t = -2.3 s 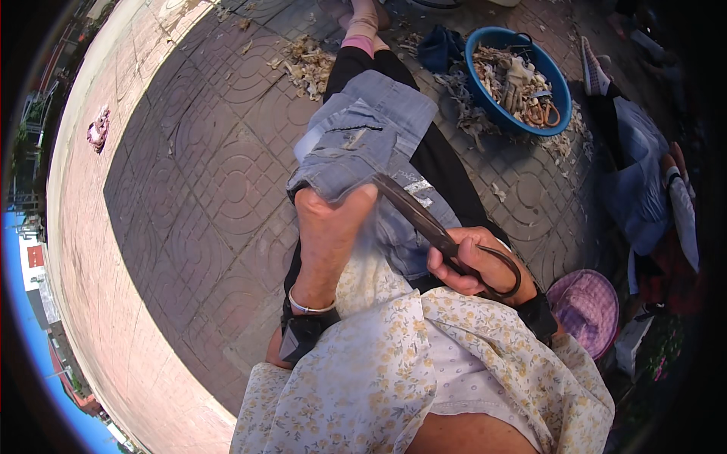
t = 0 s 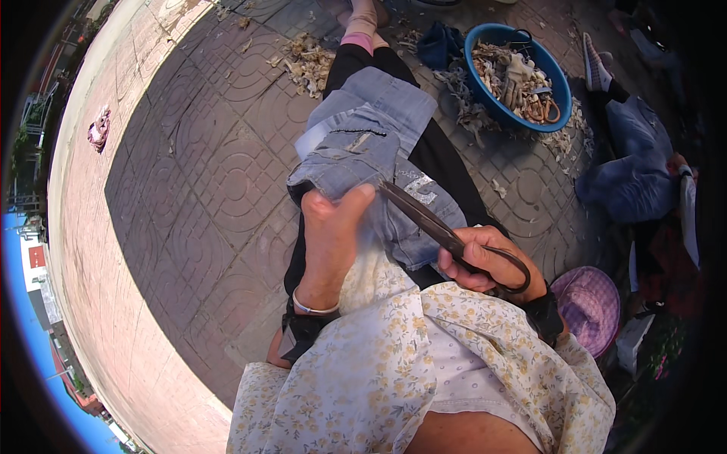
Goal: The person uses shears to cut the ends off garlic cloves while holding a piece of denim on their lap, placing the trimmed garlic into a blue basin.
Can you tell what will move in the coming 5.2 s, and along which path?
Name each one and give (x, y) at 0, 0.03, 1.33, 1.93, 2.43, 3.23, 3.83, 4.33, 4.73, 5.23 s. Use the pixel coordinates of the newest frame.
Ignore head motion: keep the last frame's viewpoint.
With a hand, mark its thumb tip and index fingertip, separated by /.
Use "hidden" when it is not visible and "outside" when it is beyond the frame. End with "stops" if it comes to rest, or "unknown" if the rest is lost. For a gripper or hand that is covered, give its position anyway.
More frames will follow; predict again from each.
large dark metal shears: (452, 243) (452, 243) (453, 245) (455, 247) (447, 245) (460, 247) (458, 250) (446, 241) (469, 207) (452, 247)
left hand: (365, 190)/(362, 178) (365, 190)/(362, 177) (367, 199)/(370, 176) (370, 199)/(374, 182) (371, 196)/(374, 179) (376, 198)/(384, 193) (374, 201)/(381, 183) (372, 193)/(378, 182) (358, 194)/(360, 177) (357, 191)/(358, 181)
right hand: (474, 245)/(445, 268) (474, 245)/(445, 268) (471, 250)/(446, 269) (472, 250)/(449, 273) (462, 250)/(441, 271) (473, 255)/(454, 270) (474, 255)/(449, 271) (467, 246)/(441, 265) (498, 205)/(458, 230) (469, 255)/(445, 269)

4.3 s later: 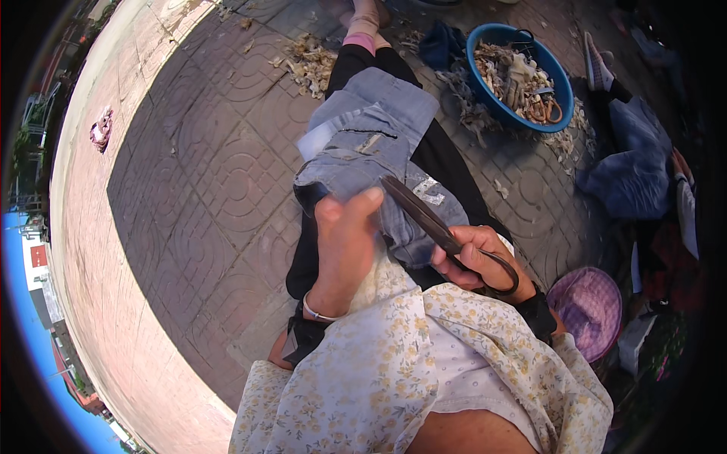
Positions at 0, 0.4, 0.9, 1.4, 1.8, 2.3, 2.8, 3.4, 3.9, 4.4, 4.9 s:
large dark metal shears: (448, 242) (471, 208) (454, 247) (454, 249) (453, 247) (471, 192) (454, 248) (454, 250) (452, 247) stops
left hand: (374, 194)/(380, 182) (360, 194)/(362, 178) (359, 192)/(360, 182) (365, 193)/(363, 188) (366, 193)/(362, 188) (395, 209)/(390, 197) (366, 194)/(360, 196) (367, 201)/(374, 174) (367, 197)/(373, 191) stops
right hand: (469, 247)/(442, 266) (500, 206)/(460, 231) (470, 256)/(446, 269) (469, 255)/(446, 270) (469, 251)/(446, 269) (491, 178)/(452, 201) (470, 257)/(451, 271) (466, 258)/(451, 272) (463, 255)/(448, 269) (458, 258)/(450, 265) (460, 257)/(451, 262)

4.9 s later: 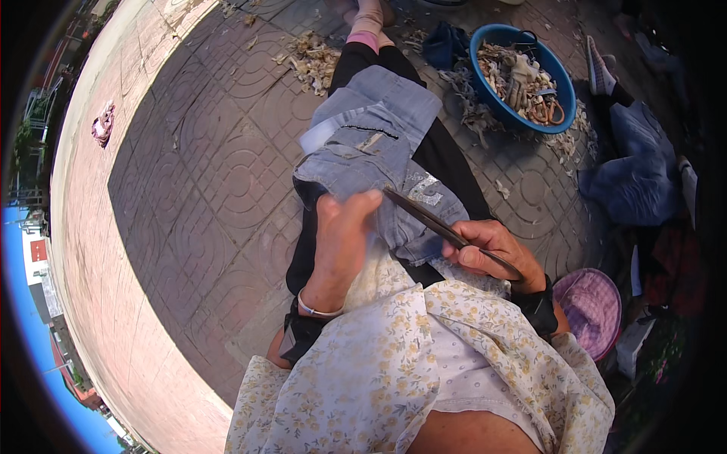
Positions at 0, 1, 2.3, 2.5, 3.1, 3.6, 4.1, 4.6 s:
large dark metal shears: (457, 241) (465, 244) (492, 188) (482, 200) (453, 246) (453, 248) (449, 245) (480, 196)
left hand: (371, 195)/(376, 189) (372, 198)/(375, 190) (406, 210)/(407, 193) (369, 198)/(378, 183) (362, 202)/(370, 184) (366, 202)/(377, 182) (370, 201)/(378, 188) (374, 202)/(369, 194)
right hand: (461, 255)/(452, 260) (480, 254)/(460, 266) (516, 165)/(474, 195) (512, 193)/(469, 221) (466, 259)/(449, 270) (465, 256)/(449, 269) (464, 253)/(446, 270) (504, 191)/(460, 212)

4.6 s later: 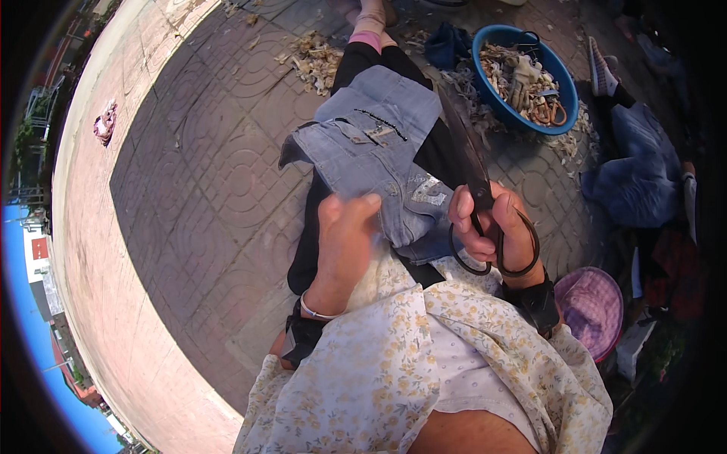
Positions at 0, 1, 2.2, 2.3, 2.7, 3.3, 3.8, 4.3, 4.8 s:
large dark metal shears: (482, 197) (454, 248) (444, 245) (444, 244) (445, 245) (459, 210) (449, 249) stops
left hand: (377, 203)/(372, 195) (372, 195)/(372, 193) (355, 196)/(359, 176) (355, 196)/(360, 176) (357, 199)/(363, 181) (381, 211)/(389, 187) (356, 200)/(362, 171) stops
right hand: (506, 193)/(462, 213) (466, 257)/(450, 271) (456, 252)/(442, 267) (456, 252)/(442, 267) (459, 250)/(439, 266) (477, 196)/(447, 221) (464, 260)/(446, 273) stops

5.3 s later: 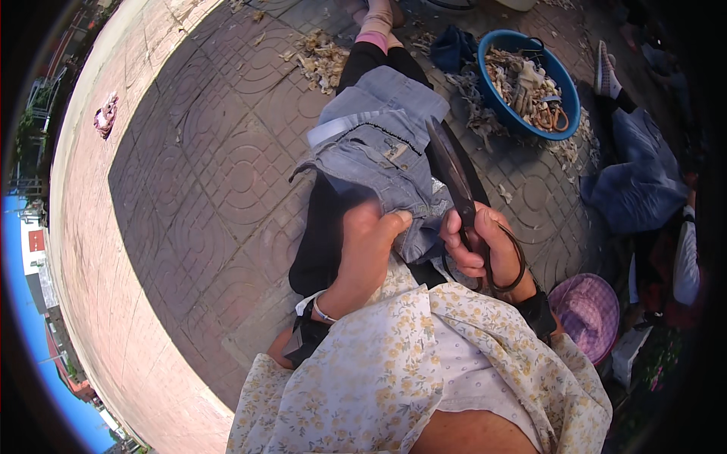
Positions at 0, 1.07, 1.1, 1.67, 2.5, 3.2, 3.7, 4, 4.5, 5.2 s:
large dark metal shears: (468, 216) (450, 250) (450, 250) (444, 245) (456, 252) (455, 251) (448, 247) (486, 205) (449, 252) (454, 251)
left hand: (395, 211)/(403, 194) (362, 200)/(368, 174) (362, 201)/(369, 175) (377, 201)/(385, 178) (362, 196)/(375, 173) (365, 199)/(378, 175) (376, 196)/(387, 180) (373, 201)/(382, 180) (363, 197)/(372, 173) (368, 199)/(377, 173)
right hand: (488, 205)/(456, 227) (465, 259)/(446, 273) (465, 259)/(445, 273) (471, 239)/(444, 258) (471, 261)/(449, 275) (469, 260)/(449, 275) (468, 246)/(448, 263) (509, 204)/(470, 226) (463, 262)/(442, 274) (464, 257)/(448, 275)

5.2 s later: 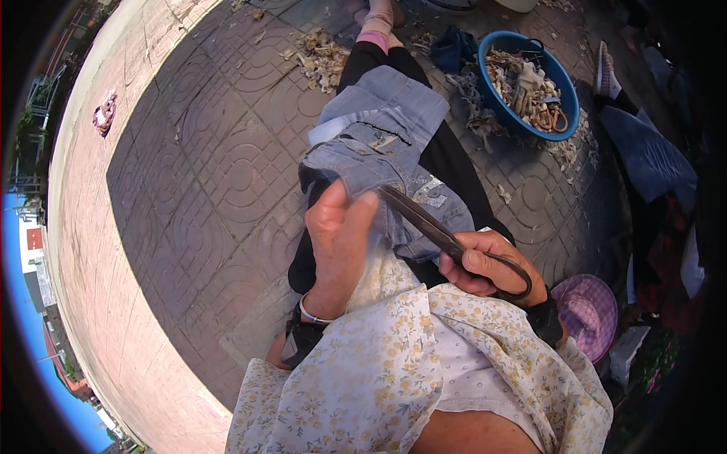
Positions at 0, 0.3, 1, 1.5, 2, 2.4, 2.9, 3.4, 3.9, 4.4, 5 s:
large dark metal shears: (456, 250) (448, 248) (457, 222) (452, 250) (450, 251) (451, 249) (479, 194) (450, 245) (450, 250) (450, 250) (435, 244)
left hand: (370, 197)/(379, 171) (373, 196)/(384, 172) (357, 190)/(369, 166) (359, 195)/(373, 172) (362, 196)/(377, 175) (365, 194)/(379, 174) (397, 215)/(409, 195) (359, 196)/(372, 175) (359, 195)/(372, 179) (362, 196)/(373, 184) (359, 191)/(370, 166)
right hand: (466, 256)/(449, 273) (462, 257)/(442, 271) (481, 228)/(449, 247) (466, 258)/(445, 275) (464, 259)/(446, 275) (464, 258)/(446, 274) (495, 184)/(461, 203) (465, 256)/(446, 272) (462, 257)/(446, 275) (463, 257)/(445, 275) (453, 252)/(427, 266)

